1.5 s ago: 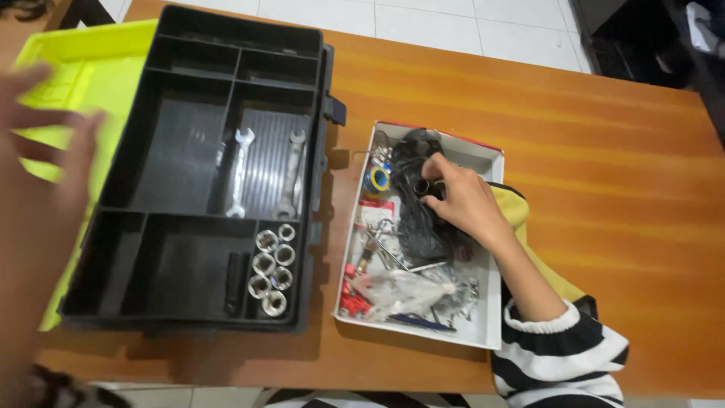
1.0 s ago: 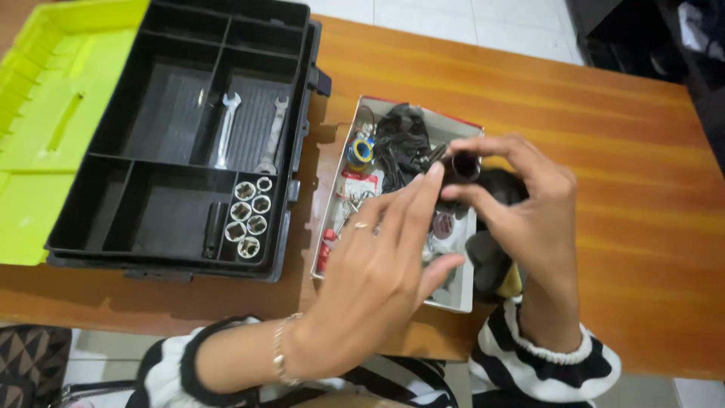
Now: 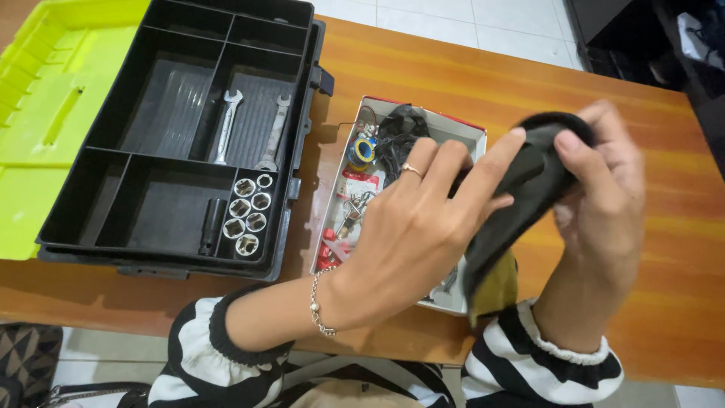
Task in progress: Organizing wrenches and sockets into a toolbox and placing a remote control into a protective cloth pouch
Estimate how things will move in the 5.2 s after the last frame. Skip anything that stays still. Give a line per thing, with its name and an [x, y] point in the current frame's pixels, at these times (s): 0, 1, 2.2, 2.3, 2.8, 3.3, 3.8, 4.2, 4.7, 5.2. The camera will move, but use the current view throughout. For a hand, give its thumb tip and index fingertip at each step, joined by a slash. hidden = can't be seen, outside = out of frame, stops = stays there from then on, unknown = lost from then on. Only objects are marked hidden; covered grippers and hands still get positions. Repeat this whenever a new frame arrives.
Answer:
black deep socket: [464, 181] [492, 144] [508, 149] [491, 156] [510, 154] [493, 149] [509, 172] [505, 185] [489, 177] [471, 167]
yellow and gray cloth: [515, 210] [503, 205] [497, 208] [499, 208] [496, 206] [505, 204] [493, 233] [489, 254] [492, 269] [529, 190]
left hand: [515, 194]/[516, 131] [473, 153]/[494, 136] [495, 172]/[496, 147] [481, 173]/[512, 143] [491, 162]/[488, 157] [490, 175]/[510, 143] [531, 197]/[493, 155] [534, 211]/[485, 178] [497, 196]/[502, 205] [481, 172]/[445, 160]
right hand: [564, 136]/[577, 145] [534, 123]/[506, 108] [540, 150]/[549, 130] [535, 156]/[557, 144] [527, 176]/[559, 143] [530, 175]/[551, 124] [516, 188]/[524, 153] [488, 203]/[498, 179] [496, 211]/[509, 211] [561, 138]/[591, 125]

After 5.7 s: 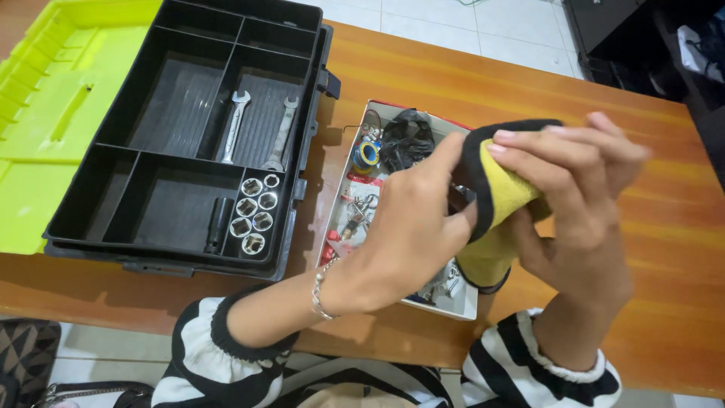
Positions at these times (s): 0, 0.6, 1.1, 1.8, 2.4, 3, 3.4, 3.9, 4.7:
black deep socket: [461, 190] [480, 175] [500, 159] [507, 161] [497, 210] [508, 159] [515, 171] [545, 159] [506, 167]
yellow and gray cloth: [501, 198] [537, 225] [564, 186] [505, 220] [503, 250] [498, 229] [510, 230] [523, 225] [501, 228]
left hand: [478, 204]/[475, 156] [521, 199]/[544, 178] [485, 143]/[504, 91] [521, 166]/[540, 132] [497, 163]/[499, 171] [502, 174]/[515, 146] [481, 173]/[531, 142] [453, 139]/[476, 154] [507, 191]/[502, 151]
right hand: [519, 182]/[499, 153] [610, 194]/[587, 183] [627, 130]/[612, 124] [531, 183]/[545, 147] [524, 228]/[536, 198] [532, 177]/[542, 156] [548, 197]/[557, 142] [570, 177]/[589, 136] [526, 177]/[537, 139]

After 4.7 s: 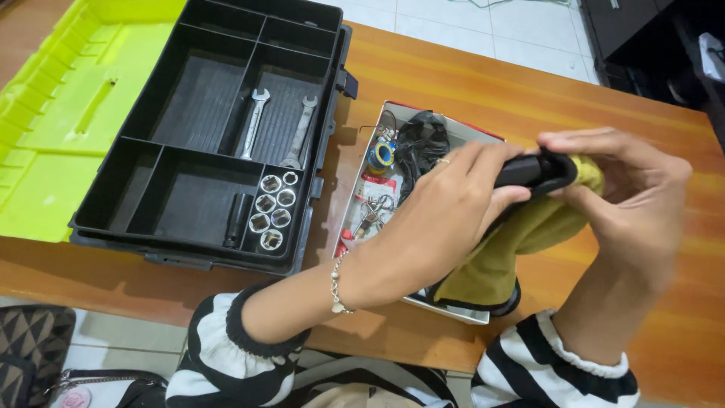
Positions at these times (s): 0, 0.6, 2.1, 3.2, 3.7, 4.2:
black deep socket: [523, 171] [524, 179] [515, 150] [541, 148] [547, 151] [545, 142]
yellow and gray cloth: [515, 232] [495, 251] [545, 204] [555, 193] [555, 201] [553, 190]
left hand: [524, 196]/[520, 156] [538, 188]/[516, 151] [529, 160]/[506, 149] [532, 172]/[526, 115] [542, 177]/[541, 139] [542, 175]/[538, 113]
right hand: [542, 182]/[556, 144] [515, 208]/[530, 186] [583, 161]/[587, 141] [560, 141]/[617, 135] [640, 152]/[621, 145] [593, 133]/[616, 140]

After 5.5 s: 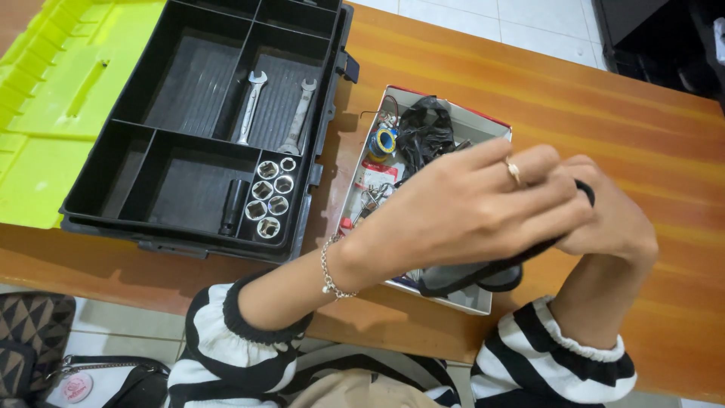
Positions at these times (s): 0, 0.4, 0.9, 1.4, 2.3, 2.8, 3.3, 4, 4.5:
black deep socket: hidden hidden [559, 177] [539, 155] [532, 162] [556, 152] [574, 173] [550, 131] [558, 152]
yellow and gray cloth: [498, 270] [508, 235] [585, 186] [559, 206] [589, 206] [561, 185] [626, 177] [533, 197] [557, 189]
left hand: [562, 189]/[555, 202] [540, 155]/[533, 165] [584, 203]/[523, 180] [556, 162]/[540, 151] [521, 193]/[538, 130] [532, 183]/[563, 124] [568, 211]/[572, 151] [556, 158]/[573, 129] [540, 158]/[536, 140]
right hand: [532, 222]/[547, 207] [541, 203]/[570, 204] [560, 157]/[578, 170] [563, 192]/[568, 192] [592, 163]/[596, 157] [603, 140]/[611, 136] [617, 128]/[626, 155] [585, 137]/[582, 119] [604, 160]/[642, 140]

